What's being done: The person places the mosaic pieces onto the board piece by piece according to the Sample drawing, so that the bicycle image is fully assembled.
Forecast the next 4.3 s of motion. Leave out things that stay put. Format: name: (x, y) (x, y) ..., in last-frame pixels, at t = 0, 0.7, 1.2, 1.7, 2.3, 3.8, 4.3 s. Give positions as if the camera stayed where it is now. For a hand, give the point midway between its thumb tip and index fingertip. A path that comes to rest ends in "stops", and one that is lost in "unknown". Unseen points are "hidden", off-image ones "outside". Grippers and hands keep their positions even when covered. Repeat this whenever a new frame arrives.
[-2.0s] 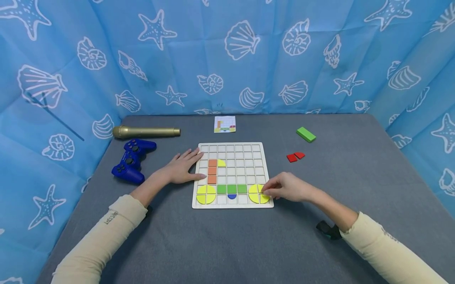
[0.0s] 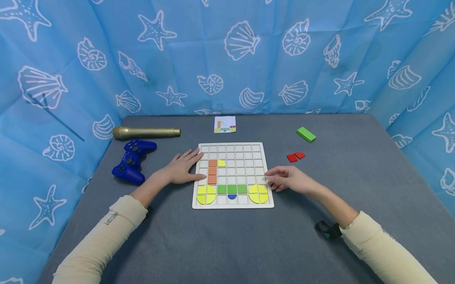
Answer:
red quarter-circle mosaic piece: (300, 155) (300, 155) (300, 155) (300, 155) (301, 155) (272, 167) (260, 173)
right hand: (272, 178) (301, 149) (310, 144) (303, 153) (304, 154) (275, 164) (263, 169)

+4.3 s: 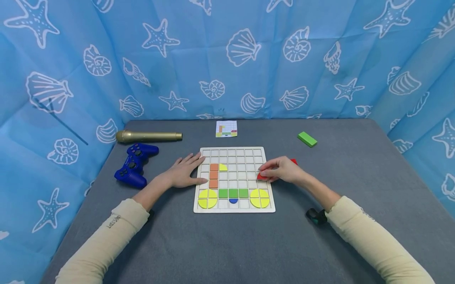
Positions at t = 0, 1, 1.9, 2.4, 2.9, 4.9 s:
red quarter-circle mosaic piece: (262, 177) (253, 184) stops
right hand: (264, 173) (256, 179) (251, 175) (251, 175) (263, 160) (295, 161)

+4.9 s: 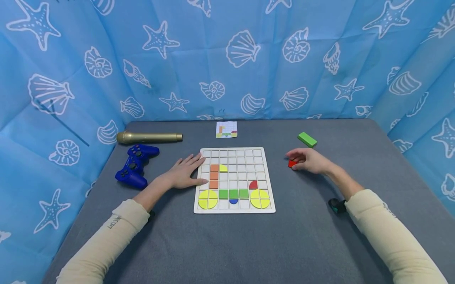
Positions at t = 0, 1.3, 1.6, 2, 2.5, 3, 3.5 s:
red square mosaic piece: (292, 163) (291, 162) (284, 167) (273, 174) (264, 181) (262, 184) hidden
right hand: (294, 162) (295, 161) (289, 166) (278, 174) (269, 179) (267, 181) unknown

